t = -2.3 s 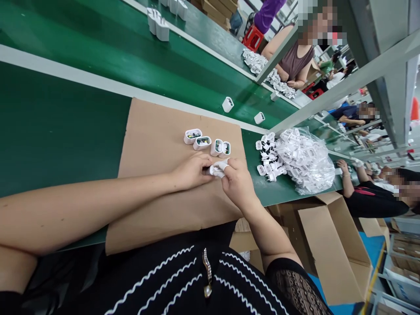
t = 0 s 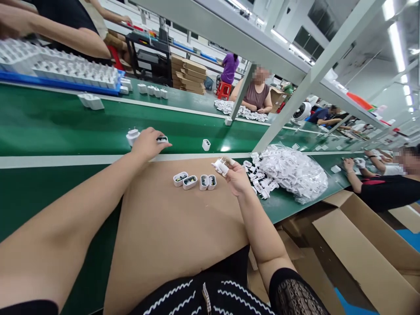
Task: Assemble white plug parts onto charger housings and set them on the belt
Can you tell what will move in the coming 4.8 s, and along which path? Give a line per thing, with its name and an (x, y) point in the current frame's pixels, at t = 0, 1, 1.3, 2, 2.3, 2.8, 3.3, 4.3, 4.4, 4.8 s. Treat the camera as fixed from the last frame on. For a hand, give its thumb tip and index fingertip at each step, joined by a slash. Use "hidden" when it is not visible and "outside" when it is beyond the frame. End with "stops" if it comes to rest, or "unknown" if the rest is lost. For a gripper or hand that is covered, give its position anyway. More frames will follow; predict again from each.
white charger housing: (162, 140) (179, 201) (180, 200) (169, 204) (114, 130) (38, 148) stops
white two-pin plug part: (220, 167) (184, 198) (186, 197) (171, 197) (121, 126) (93, 132) (93, 132) (93, 132) (93, 132) hidden
white charger housing: (206, 144) (206, 144) (206, 144) (206, 144) (206, 144) (132, 140) (186, 199) (179, 207) (183, 208) (188, 208)
white two-pin plug part: hidden (199, 154) (199, 154) (199, 154) (201, 145) (200, 148) (190, 189) (178, 204) (188, 203) (188, 202)
left hand: (171, 144)/(167, 138) (195, 203)/(197, 195) (196, 204)/(196, 198) (182, 206)/(185, 196) (136, 141)/(130, 138) (146, 147)/(148, 134) (196, 200)/(196, 194) (196, 208)/(193, 208) (197, 209)/(197, 203) (191, 204)/(189, 196)
right hand: (219, 166)/(221, 159) (198, 197)/(189, 193) (203, 201)/(190, 197) (210, 166)/(210, 157) (206, 149)/(204, 145) (202, 150)/(204, 149) (199, 185)/(202, 177) (198, 202)/(191, 201) (197, 204)/(193, 202) (226, 182)/(225, 171)

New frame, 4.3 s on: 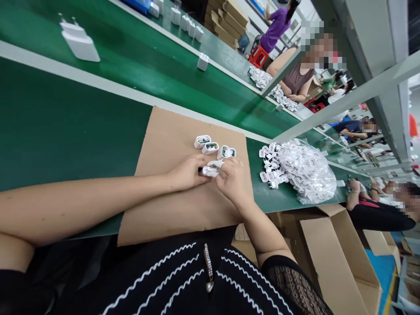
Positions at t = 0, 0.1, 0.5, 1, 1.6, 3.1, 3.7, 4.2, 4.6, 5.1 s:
white charger housing: (208, 171) (213, 174) (224, 176) (168, 123) (82, 42) (82, 42) (82, 42) (82, 42) hidden hidden
white two-pin plug part: (213, 169) (218, 171) (223, 170) (173, 124) (74, 32) (74, 32) (74, 32) hidden hidden hidden
white charger housing: (202, 141) (202, 141) (202, 141) (202, 141) (196, 148) (202, 173) (209, 178) (196, 90) (205, 94) (205, 94)
white two-pin plug part: hidden hidden hidden (275, 156) (262, 184) (204, 172) (214, 174) (203, 82) (209, 87) (209, 87)
white charger housing: hidden hidden hidden (254, 122) (254, 122) (254, 122) (254, 122) (254, 122) (245, 119) (253, 160)
white two-pin plug part: hidden hidden hidden hidden hidden hidden hidden (269, 152) (266, 166) (274, 182)
left hand: (215, 177)/(210, 176) (216, 179)/(215, 173) (214, 173)/(212, 164) unknown
right hand: (217, 172)/(211, 169) (215, 174)/(211, 171) (248, 162)/(250, 151) (263, 158)/(265, 150) (244, 173)/(241, 165) (215, 175)/(206, 175) (246, 155)/(247, 143) (264, 155)/(264, 150) (251, 165)/(249, 161) (255, 176)/(255, 168)

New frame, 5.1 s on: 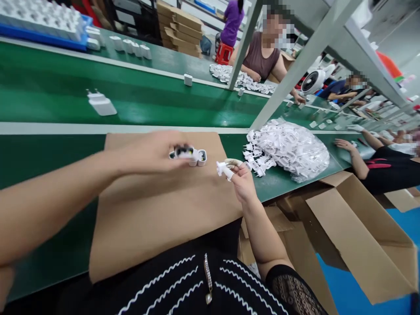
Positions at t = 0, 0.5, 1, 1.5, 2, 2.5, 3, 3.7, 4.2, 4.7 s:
white charger housing: (182, 153) (182, 187) (185, 186) (189, 186) (191, 185) (150, 125) (120, 119) (79, 111) stops
white two-pin plug part: (223, 169) (202, 181) (203, 180) (204, 181) (199, 182) (150, 119) (120, 112) (69, 101) stops
white charger housing: hidden hidden (229, 120) (229, 120) (229, 120) (229, 120) (229, 120) (217, 146) (185, 173) (179, 171)
white two-pin plug part: hidden hidden hidden hidden hidden hidden (242, 145) (236, 144) (193, 172) (187, 168)
left hand: (193, 158)/(192, 153) (189, 192)/(188, 189) (187, 191)/(187, 191) (188, 191)/(188, 190) (190, 191)/(189, 189) (154, 133)/(145, 127) (179, 113)/(158, 92) (215, 149)/(215, 144) (194, 178)/(192, 174) (193, 177)/(190, 175)
right hand: (223, 169)/(225, 161) (198, 188)/(181, 180) (199, 186)/(183, 183) (197, 185)/(180, 182) (188, 189)/(183, 176) (249, 151)/(247, 146) (241, 149)/(238, 144) (232, 140)/(234, 138) (200, 172)/(188, 166) (203, 171)/(187, 165)

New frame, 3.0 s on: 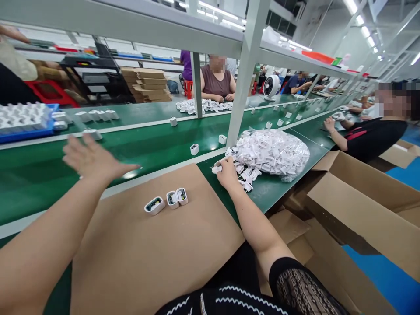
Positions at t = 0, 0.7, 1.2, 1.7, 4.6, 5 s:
white charger housing: (96, 185) (52, 192) (52, 192) (52, 192) hidden hidden
white two-pin plug part: (95, 178) (40, 187) (40, 187) (40, 187) hidden hidden
white charger housing: (194, 150) (183, 184) (155, 227) (148, 227) (32, 190) (32, 190)
white two-pin plug part: (217, 169) (209, 170) (167, 220) (159, 219) (19, 186) (19, 186)
white charger housing: (222, 139) (222, 139) (222, 139) (222, 139) (144, 165) (117, 179)
left hand: (147, 162)/(123, 149) (187, 185)/(189, 179) (174, 223)/(173, 218) (173, 223)/(171, 221) (149, 166)/(131, 158) (115, 181)/(109, 166)
right hand: (220, 171)/(216, 167) (203, 169)/(207, 165) (178, 214)/(163, 213) (184, 211)/(164, 211) (240, 148)/(239, 145) (243, 149)/(240, 141)

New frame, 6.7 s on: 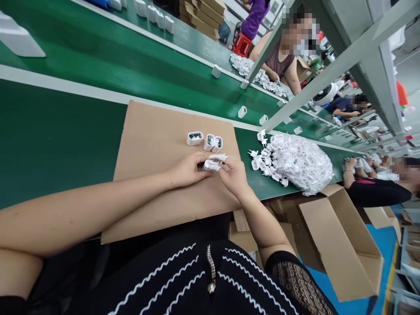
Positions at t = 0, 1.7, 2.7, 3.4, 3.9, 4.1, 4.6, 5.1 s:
white charger housing: (209, 165) (155, 85) (73, 40) (73, 40) (73, 40) (73, 40) hidden hidden
white two-pin plug part: (214, 163) (154, 78) (63, 24) (63, 24) (63, 24) (63, 24) hidden hidden
white charger housing: (242, 112) (242, 112) (235, 152) (210, 156) (210, 158) (216, 161) (170, 85) (27, 37)
white two-pin plug part: hidden (250, 152) (242, 153) (214, 158) (214, 160) (213, 161) (158, 79) (142, 67)
white charger housing: (263, 120) (263, 120) (263, 120) (263, 120) (263, 120) (263, 120) (263, 120) (189, 97)
white two-pin plug part: hidden hidden hidden hidden hidden hidden (256, 157) (248, 159)
left hand: (216, 172)/(218, 165) (171, 95)/(152, 83) (218, 156)/(217, 156) (216, 166)/(216, 162) (215, 167)/(214, 163) (215, 169)/(210, 166) (172, 96)/(156, 87) (176, 102)/(183, 98)
right hand: (219, 167)/(209, 158) (251, 155)/(252, 147) (240, 150)/(240, 147) (218, 161)/(210, 154) (215, 164)/(208, 155) (233, 157)/(237, 142) (256, 163)/(257, 157) (247, 159)/(250, 155)

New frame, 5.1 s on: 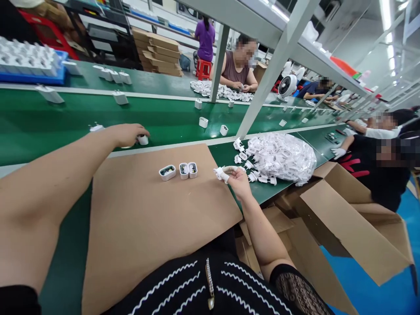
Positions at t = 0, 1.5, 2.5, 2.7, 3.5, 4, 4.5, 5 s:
white charger housing: (142, 139) (177, 199) (175, 200) (176, 199) (115, 171) (56, 144) stops
white two-pin plug part: (221, 174) (162, 197) (163, 198) (170, 198) (105, 166) (47, 138) stops
white charger housing: (203, 123) (203, 123) (203, 123) (203, 123) (203, 123) (198, 149) (194, 174) (189, 196)
white two-pin plug part: hidden hidden hidden hidden (236, 173) (231, 175) (213, 188) (194, 194)
left hand: (140, 143)/(148, 136) (192, 202)/(187, 205) (193, 203)/(187, 205) (194, 202)/(191, 202) (122, 122)/(89, 105) unknown
right hand: (219, 174)/(224, 169) (200, 196)/(184, 195) (200, 196)/(184, 193) (194, 197)/(187, 182) (237, 175)/(236, 171) (233, 174)/(231, 165) (209, 189)/(212, 177) (187, 193)/(195, 187)

